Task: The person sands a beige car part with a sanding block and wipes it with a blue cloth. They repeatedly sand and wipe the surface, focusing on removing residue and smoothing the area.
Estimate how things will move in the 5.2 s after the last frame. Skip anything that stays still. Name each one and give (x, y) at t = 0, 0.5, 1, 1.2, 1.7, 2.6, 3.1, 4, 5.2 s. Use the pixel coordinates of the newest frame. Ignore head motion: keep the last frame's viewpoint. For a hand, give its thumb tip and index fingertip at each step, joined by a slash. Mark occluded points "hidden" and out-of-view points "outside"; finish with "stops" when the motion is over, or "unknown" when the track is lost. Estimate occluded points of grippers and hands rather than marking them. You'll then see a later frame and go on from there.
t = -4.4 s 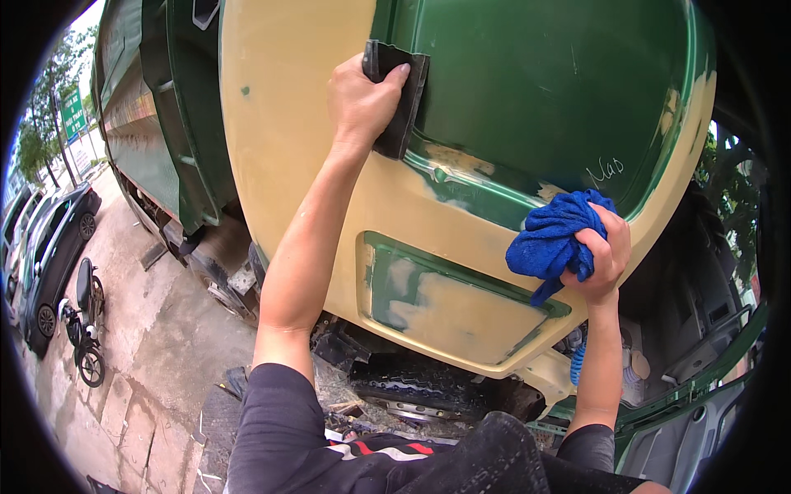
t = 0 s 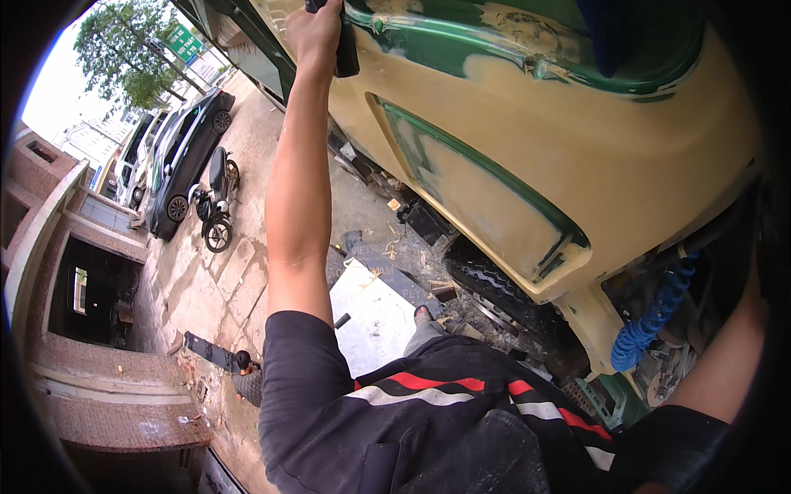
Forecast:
black sandpaper-wrapped sanding block: (344, 44) (339, 50) (324, 137) (373, 166) (337, 160) (363, 56) (406, 34) (387, 51) (396, 40)
blue cloth: hidden hidden hidden (401, 144) (331, 144) (369, 190) (346, 154) (310, 65) (311, 66)
left hand: (335, 4)/(337, 12) (344, 8)/(341, 18) (284, 102)/(311, 79) (314, 157)/(351, 124) (349, 158)/(351, 146) (370, 176)/(367, 163) (348, 145)/(345, 136) (327, 63)/(312, 62) (326, 67)/(311, 67)

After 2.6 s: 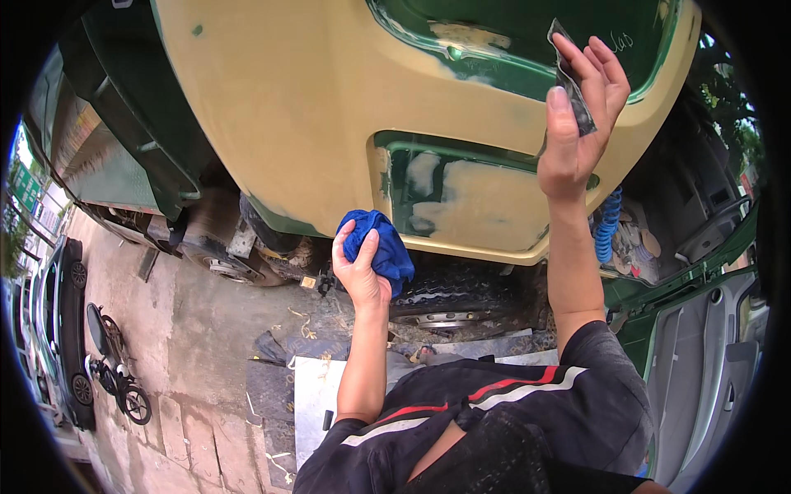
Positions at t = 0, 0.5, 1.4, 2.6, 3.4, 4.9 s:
black sandpaper-wrapped sanding block: (572, 80) (453, 57) (436, 73) (440, 62) (417, 47) (435, 66)
blue cloth: (376, 247) (326, 219) (273, 105) stops
left hand: (375, 231)/(354, 221) (326, 207)/(312, 199) (293, 102)/(283, 99) (290, 108)/(281, 107) (292, 116)/(287, 109) (292, 107)/(280, 105)
right hand: (541, 93)/(554, 41) (422, 93)/(412, 44) (418, 112)/(416, 40) (449, 83)/(425, 43) (421, 57)/(413, 27) (453, 66)/(426, 50)

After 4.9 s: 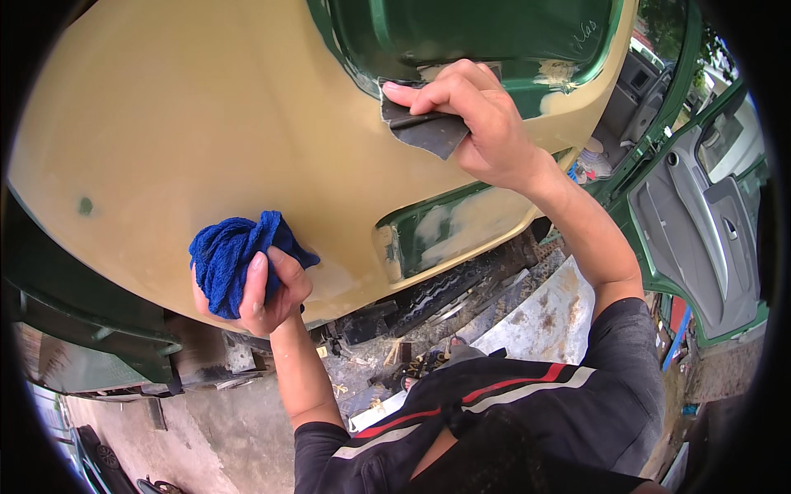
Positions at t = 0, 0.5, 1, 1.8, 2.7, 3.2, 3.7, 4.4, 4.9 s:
black sandpaper-wrapped sanding block: (428, 121) (431, 118) (505, 112) (496, 109) (507, 128) (489, 91) (481, 110) (485, 144) (490, 143)
blue cloth: (242, 259) (239, 260) (242, 255) (240, 261) (244, 254) (246, 263) (248, 266) (246, 279) (243, 294)
left hand: (263, 242)/(255, 255) (257, 238)/(249, 250) (259, 232)/(252, 243) (259, 236)/(249, 250) (255, 230)/(246, 242) (253, 241)/(249, 249) (258, 242)/(257, 249) (273, 266)/(252, 284) (265, 292)/(237, 310)
right hand: (442, 111)/(417, 107) (429, 105)/(422, 90) (514, 112)/(501, 88) (497, 112)/(483, 88) (514, 107)/(521, 86) (471, 100)/(479, 73) (453, 87)/(463, 84) (460, 100)/(477, 106) (470, 99)/(481, 110)

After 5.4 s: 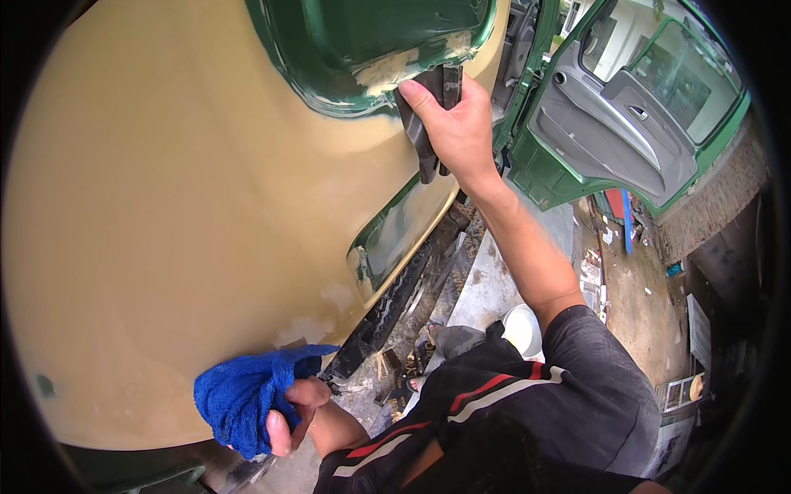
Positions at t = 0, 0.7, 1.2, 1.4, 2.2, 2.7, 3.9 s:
black sandpaper-wrapped sanding block: (430, 114) (432, 76) (407, 103) (392, 56) hidden hidden (370, 34)
blue cloth: (252, 395) (262, 398) (290, 388) (315, 379) (393, 336) (404, 325) (411, 337)
left hand: (272, 389)/(260, 420) (260, 362)/(251, 403) (268, 389)/(267, 427) (296, 396)/(290, 405) (386, 352)/(379, 338) (399, 342)/(389, 327) (406, 354)/(397, 343)
right hand: (404, 86)/(414, 92) (404, 81)/(412, 72) (381, 105)/(406, 94) (390, 56)/(410, 40) (312, 48)/(337, 20) (316, 39)/(355, 22) (341, 38)/(376, 29)

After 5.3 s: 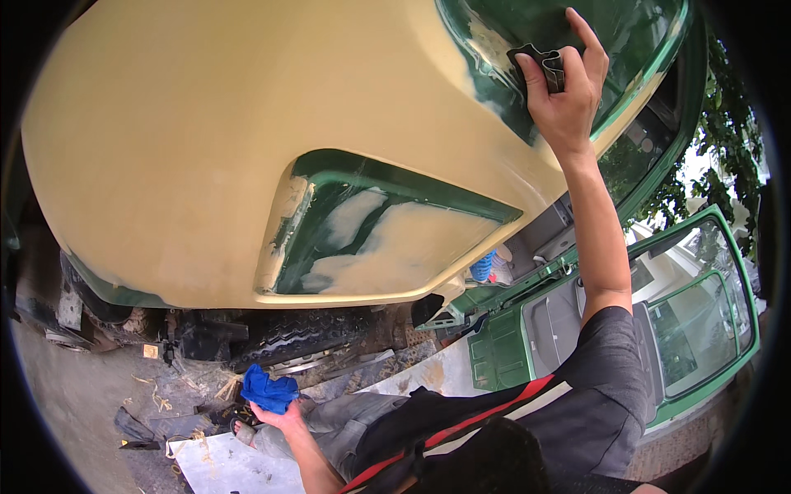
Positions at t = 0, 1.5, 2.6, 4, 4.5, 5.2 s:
black sandpaper-wrapped sanding block: (541, 68) (525, 48) (504, 37) (547, 80) (520, 53) (547, 114)
left hand: (251, 396)/(253, 378) (248, 387)/(255, 370) (245, 393)/(249, 373) (251, 389)/(258, 372) (242, 397)/(251, 381) (249, 383)/(270, 375)
right hand: (531, 55)/(557, 66) (502, 33)/(538, 42) (498, 23)/(532, 42) (538, 62)/(563, 81) (510, 39)/(536, 50) (565, 108)/(567, 104)

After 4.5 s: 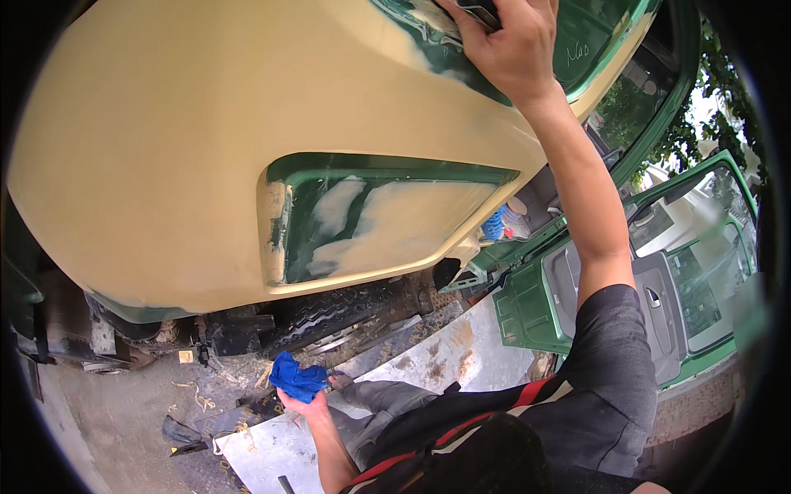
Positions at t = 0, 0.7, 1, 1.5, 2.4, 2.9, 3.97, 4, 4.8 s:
black sandpaper-wrapped sanding block: (480, 12) (521, 72) (440, 403) (394, 459) (418, 456) (451, 411) (492, 43) (503, 46) (498, 37)
blue cloth: (298, 377) (304, 383) (358, 398) (410, 440) (410, 434) (475, 300) (133, 239) (133, 255) (192, 455)
left hand: (276, 385)/(282, 368) (278, 371)/(298, 360) (349, 378)/(365, 382) (415, 443)/(418, 433) (404, 438)/(411, 429) (466, 331)/(478, 296) (136, 260)/(108, 219) (135, 278)/(106, 240) (178, 448)/(179, 448)
right hand: outside/(495, 7) (542, 63)/(544, 58) (439, 399)/(441, 407) (403, 459)/(402, 460) (418, 455)/(422, 457) (459, 400)/(460, 399) (473, 29)/(496, 29) (480, 32)/(508, 35) (464, 23)/(496, 22)

